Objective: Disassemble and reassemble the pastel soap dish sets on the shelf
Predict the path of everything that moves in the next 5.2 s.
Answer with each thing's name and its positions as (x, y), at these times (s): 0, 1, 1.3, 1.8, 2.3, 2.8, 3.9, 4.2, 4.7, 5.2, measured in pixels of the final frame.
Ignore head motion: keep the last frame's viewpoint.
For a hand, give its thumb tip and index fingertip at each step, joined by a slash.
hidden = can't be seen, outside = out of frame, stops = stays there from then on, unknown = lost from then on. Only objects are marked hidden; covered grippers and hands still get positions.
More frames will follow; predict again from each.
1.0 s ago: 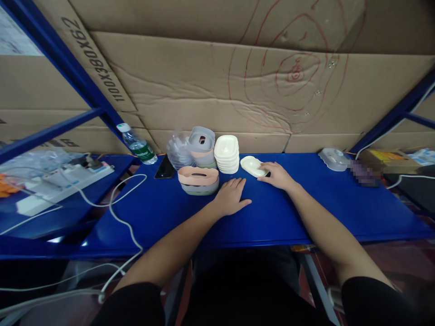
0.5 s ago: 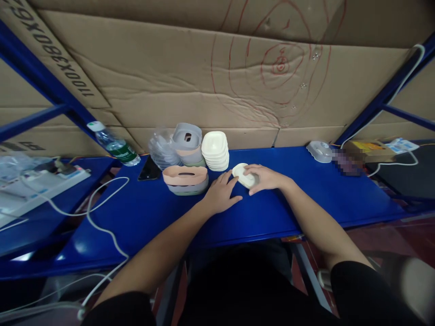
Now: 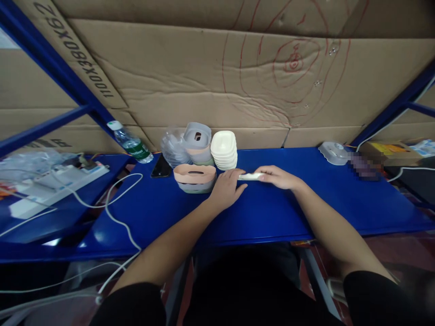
cream soap dish base: (250, 177) (243, 191) (243, 191) (243, 191) (243, 191) (243, 191) hidden hidden hidden hidden
pink slotted soap dish: (195, 173) (195, 173) (196, 172) (202, 163) (244, 176) (248, 168) (245, 187) stops
left hand: (245, 185)/(245, 174) (237, 178)/(237, 172) (216, 174)/(207, 178) (221, 166)/(211, 173) (232, 186)/(230, 188) (222, 163)/(226, 169) (248, 202)/(234, 173) (247, 203)/(234, 173) (246, 202)/(236, 175) (248, 199)/(242, 175)
right hand: (256, 178)/(253, 179) (254, 179)/(264, 182) (254, 179)/(264, 182) (255, 180)/(262, 182) (242, 195)/(248, 150) (258, 167)/(255, 154) (250, 175)/(252, 181) (251, 175)/(253, 181) (253, 177)/(253, 179) (253, 175)/(253, 177)

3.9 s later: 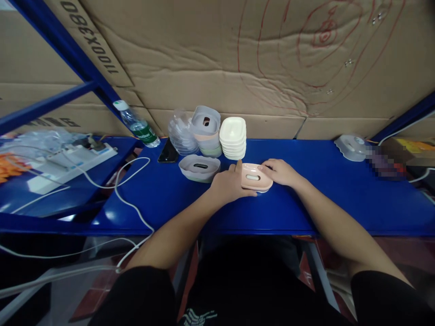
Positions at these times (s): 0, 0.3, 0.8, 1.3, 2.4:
left hand: (256, 193)/(242, 163) (254, 194)/(242, 163) (254, 193)/(244, 165) (256, 190)/(251, 165) (191, 134)/(187, 115)

